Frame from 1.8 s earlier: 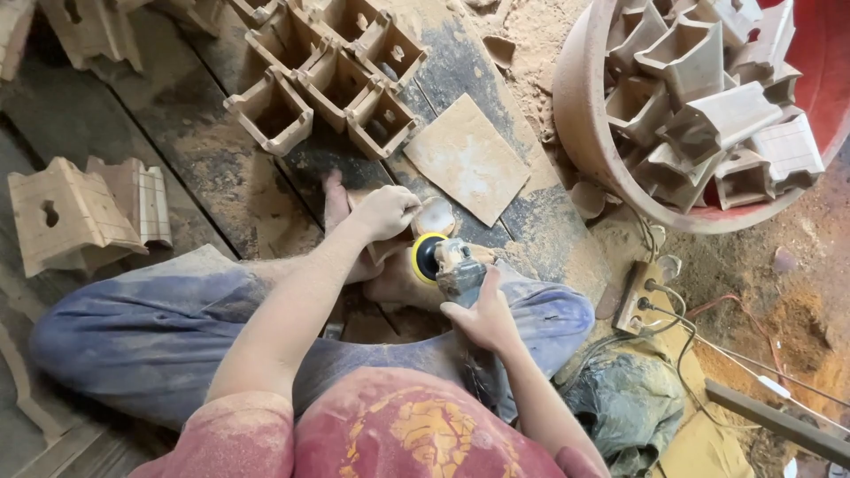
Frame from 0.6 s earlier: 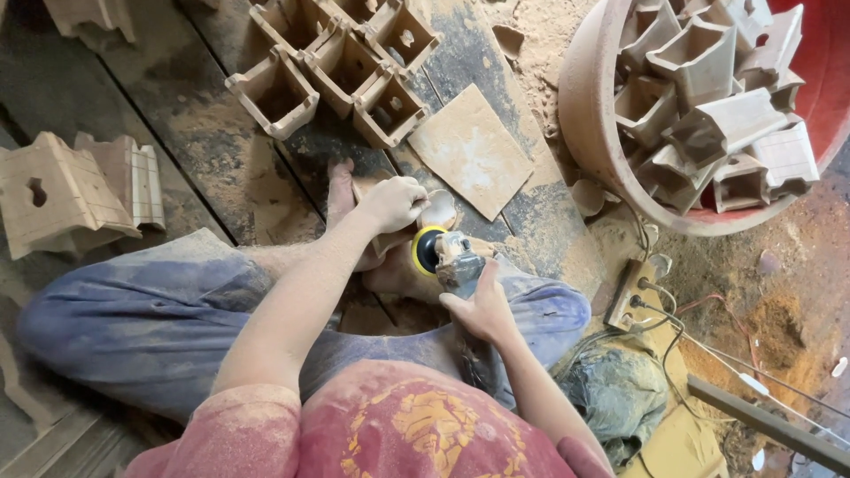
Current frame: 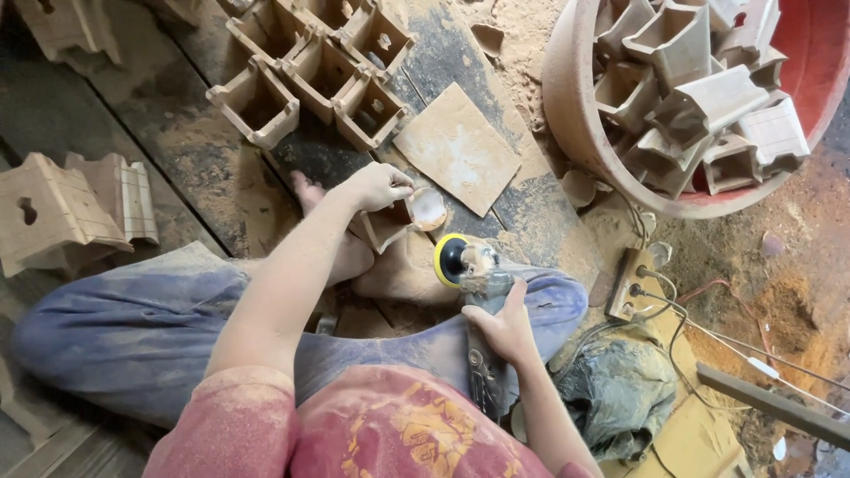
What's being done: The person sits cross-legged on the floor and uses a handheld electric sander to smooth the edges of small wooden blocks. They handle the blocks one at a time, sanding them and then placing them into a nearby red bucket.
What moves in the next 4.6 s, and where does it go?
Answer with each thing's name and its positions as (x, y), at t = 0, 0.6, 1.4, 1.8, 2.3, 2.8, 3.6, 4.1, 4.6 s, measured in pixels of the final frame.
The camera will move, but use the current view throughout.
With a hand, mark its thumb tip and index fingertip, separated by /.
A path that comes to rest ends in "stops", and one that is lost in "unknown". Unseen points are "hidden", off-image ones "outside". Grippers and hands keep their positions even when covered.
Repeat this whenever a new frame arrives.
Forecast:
electric sander with yellow disc: (483, 289) (455, 283) (434, 284) (430, 285) (465, 288) (508, 309) (499, 300) (536, 278) (525, 295)
hollow wooden block: (386, 218) (377, 222) (380, 222) (378, 223) (382, 223) (364, 198) (167, 194) (150, 202) (150, 202)
hollow wooden block: (255, 102) (255, 102) (255, 102) (255, 102) (255, 102) (255, 102) (255, 102) (257, 95) (283, 172)
left hand: (412, 193)/(416, 193) (417, 194)/(421, 194) (419, 193)/(422, 194) (418, 196)/(423, 196) (417, 194)/(420, 193) (338, 208)/(341, 159) (124, 203)/(122, 164) (252, 92)/(198, 99) (265, 176)/(255, 171)
right hand: (466, 306)/(506, 280) (440, 312)/(472, 276) (421, 313)/(450, 275) (415, 315)/(448, 276) (448, 320)/(486, 281) (527, 302)/(493, 291) (513, 303)/(487, 284) (568, 296)/(515, 275) (507, 296)/(499, 302)

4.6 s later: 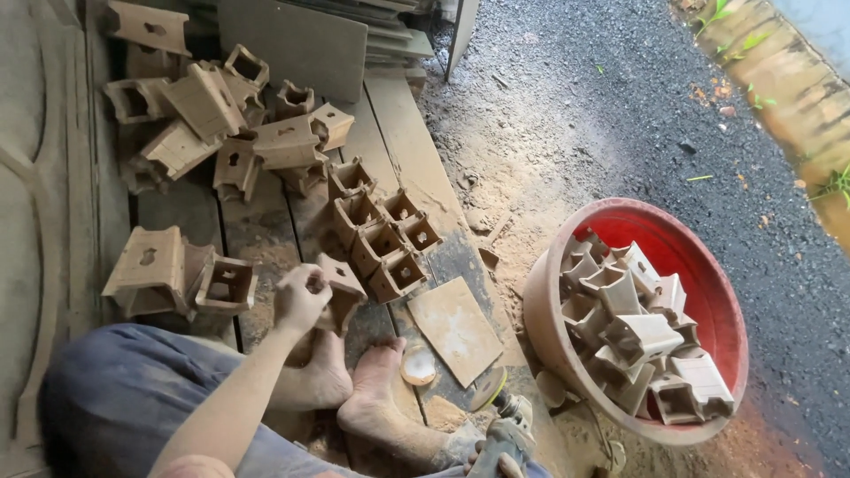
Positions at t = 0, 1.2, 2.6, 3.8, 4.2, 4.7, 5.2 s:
electric sander with yellow disc: (505, 436) (473, 425) (455, 398) (432, 393) (453, 397) (430, 396) (445, 399)
hollow wooden block: (336, 289) (382, 351) (380, 336) stops
left hand: (325, 287)/(322, 280) (388, 337)/(400, 334) (419, 328)/(412, 335) (423, 328)/(421, 334) (425, 331)/(420, 338) stops
right hand: (489, 432)/(481, 439) (463, 431)/(472, 410) (435, 410)/(471, 398) (411, 415)/(448, 393) (431, 414)/(471, 397) (412, 418)/(447, 399) (422, 416)/(462, 402)

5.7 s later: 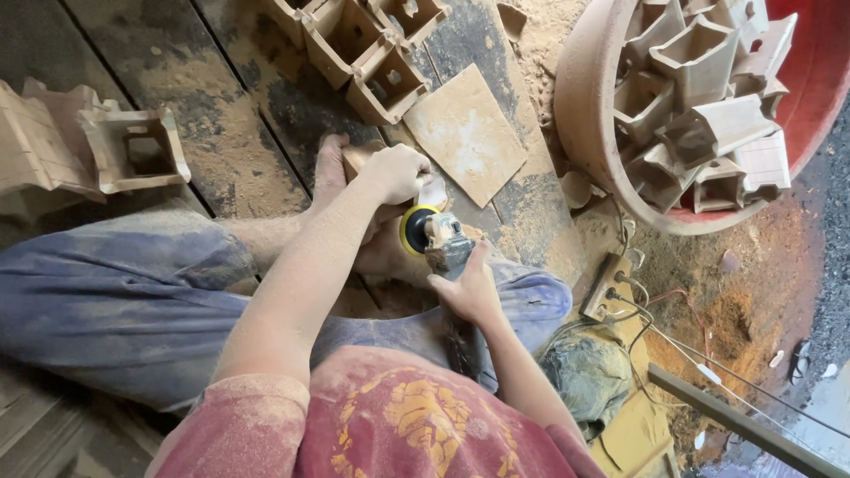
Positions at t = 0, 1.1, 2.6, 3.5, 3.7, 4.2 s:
electric sander with yellow disc: (449, 252) (461, 252) (451, 265) (446, 262) (444, 263) (435, 262)
right hand: (430, 278)/(471, 250) (438, 273)/(479, 251) (432, 292)/(471, 260) (424, 289)/(464, 262) (422, 292)/(464, 261) (415, 291)/(454, 258)

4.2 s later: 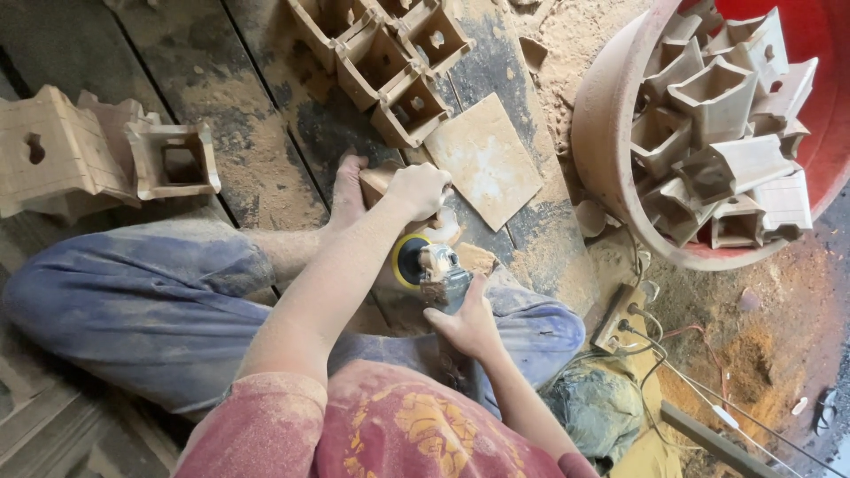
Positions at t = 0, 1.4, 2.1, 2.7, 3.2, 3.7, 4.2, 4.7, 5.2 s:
electric sander with yellow disc: (446, 284) (450, 284) (493, 296) (481, 288) (473, 277) (461, 276) (470, 283) (460, 274) (460, 276)
hollow wooden block: (396, 199) (398, 200) (415, 196) (395, 206) (400, 216) (395, 214) stops
left hand: (450, 188)/(445, 192) (450, 191)/(444, 195) (413, 172)/(428, 163) (385, 196)/(387, 176) (439, 191)/(433, 196) (440, 196)/(435, 201) (440, 199)/(435, 204) (445, 201)/(437, 206) (445, 204)/(437, 208)
right hand: (426, 311)/(466, 281) (429, 311)/(466, 281) (469, 319)/(510, 294) (460, 308)/(500, 288) (451, 297)/(493, 270) (437, 298)/(478, 276) (449, 303)/(492, 283) (438, 295)/(481, 272) (438, 297)/(481, 274)

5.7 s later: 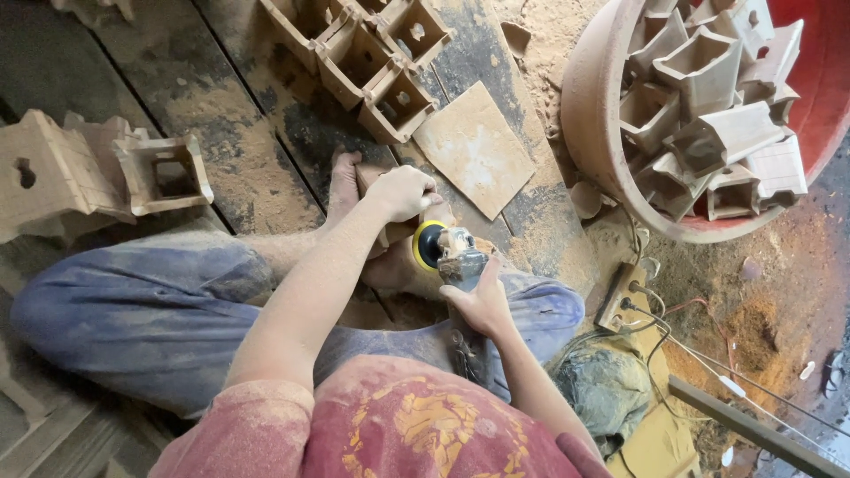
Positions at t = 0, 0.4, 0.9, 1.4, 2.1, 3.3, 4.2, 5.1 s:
electric sander with yellow disc: (461, 266) (462, 265) (481, 276) (454, 281) (457, 286) (450, 277) stops
hollow wooden block: (388, 211) (389, 209) (397, 214) (406, 212) (404, 212) (402, 204) stops
left hand: (437, 197)/(431, 201) (438, 197)/(431, 201) (432, 194)/(432, 192) (438, 185)/(438, 184) stops
right hand: (442, 287)/(483, 260) (440, 288)/(486, 256) (459, 298)/(501, 276) (440, 312)/(472, 273) (440, 319)/(474, 284) (432, 300)/(469, 269) stops

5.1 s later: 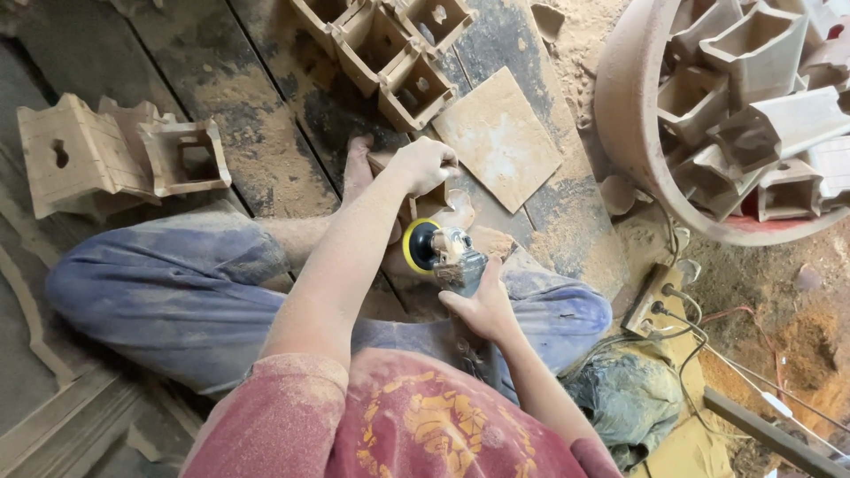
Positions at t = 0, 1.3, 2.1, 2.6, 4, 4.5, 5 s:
electric sander with yellow disc: (460, 268) (462, 269) (499, 276) (481, 277) (467, 256) (481, 263) (471, 254)
left hand: (457, 171)/(457, 173) (456, 173)/(457, 173) (424, 165)/(421, 153) (377, 192)/(379, 148) (441, 176)/(434, 182) (445, 179)/(441, 181) (452, 179)/(444, 183)
right hand: (441, 295)/(480, 266) (443, 296)/(482, 268) (476, 295)/(521, 266) (460, 299)/(502, 270) (444, 280)/(489, 256) (460, 286)/(507, 258) (448, 276)/(496, 250)

